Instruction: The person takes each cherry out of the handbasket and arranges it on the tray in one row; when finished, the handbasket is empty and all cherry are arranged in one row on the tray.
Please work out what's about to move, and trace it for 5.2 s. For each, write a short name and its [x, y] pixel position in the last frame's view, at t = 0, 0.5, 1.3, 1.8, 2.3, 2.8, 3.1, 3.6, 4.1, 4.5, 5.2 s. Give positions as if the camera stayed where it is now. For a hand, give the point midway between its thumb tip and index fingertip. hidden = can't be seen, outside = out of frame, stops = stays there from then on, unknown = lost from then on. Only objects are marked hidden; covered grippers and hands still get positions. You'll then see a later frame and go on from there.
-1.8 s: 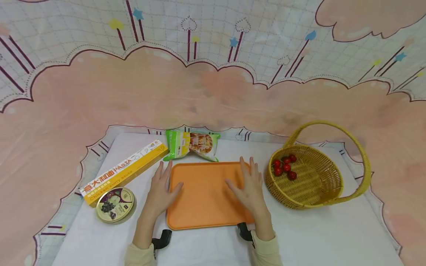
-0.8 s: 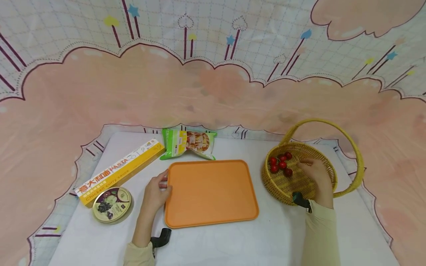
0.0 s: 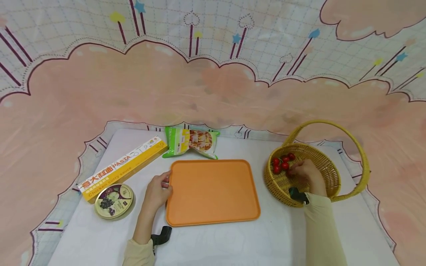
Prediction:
dark red cherry: [291, 173] [253, 171] [192, 167] [184, 175] stops
dark red cherry: [292, 157] [292, 157] [292, 157] [292, 157] [292, 157] [292, 157] [292, 157] [290, 157] [294, 152] [267, 144] [200, 170]
right hand: [287, 172] [286, 166] [189, 164] [180, 172] [198, 160] [271, 143] [292, 150] [287, 157] [289, 151] [263, 143] [194, 169]

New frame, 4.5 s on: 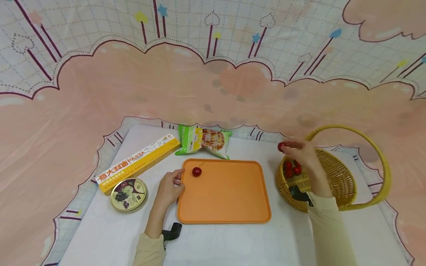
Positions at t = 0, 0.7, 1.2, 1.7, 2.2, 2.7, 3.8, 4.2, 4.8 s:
dark red cherry: [282, 147] [212, 170] [206, 171] stops
dark red cherry: [298, 163] [298, 163] [298, 163] [298, 163] [298, 163] [298, 163] [301, 164] [306, 160] [282, 155]
right hand: [278, 145] [206, 169] [200, 170] [211, 163] [271, 143] [304, 154] [294, 163] [299, 158] [278, 154]

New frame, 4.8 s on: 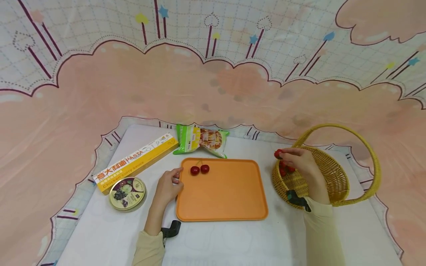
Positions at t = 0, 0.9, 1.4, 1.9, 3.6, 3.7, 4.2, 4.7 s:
dark red cherry: [278, 154] [214, 169] stops
right hand: [275, 153] [211, 168] [233, 158] [292, 157] unknown

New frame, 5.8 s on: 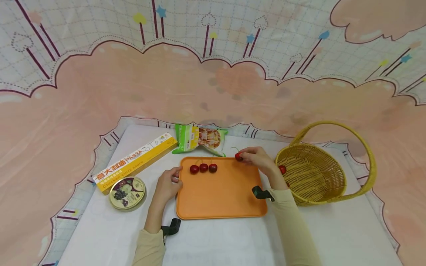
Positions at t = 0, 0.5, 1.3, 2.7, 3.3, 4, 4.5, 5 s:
red cherry: [239, 157] [222, 167] stops
red cherry: [282, 169] [282, 169] [282, 169] [282, 169] [282, 169] [285, 171] [289, 158] [237, 159]
right hand: [236, 154] [220, 163] [220, 163] [277, 147] [278, 164] [280, 167] [285, 154] [236, 155]

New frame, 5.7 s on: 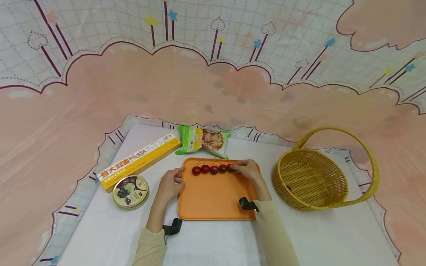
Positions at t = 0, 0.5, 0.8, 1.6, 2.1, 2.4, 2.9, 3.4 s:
red cherry: [289, 188] [289, 188] [289, 188] [289, 188] [290, 187] [291, 186] [291, 175] [283, 158]
right hand: [228, 166] [230, 167] [239, 162] [286, 178] [282, 186] [282, 187] [286, 173] [279, 157]

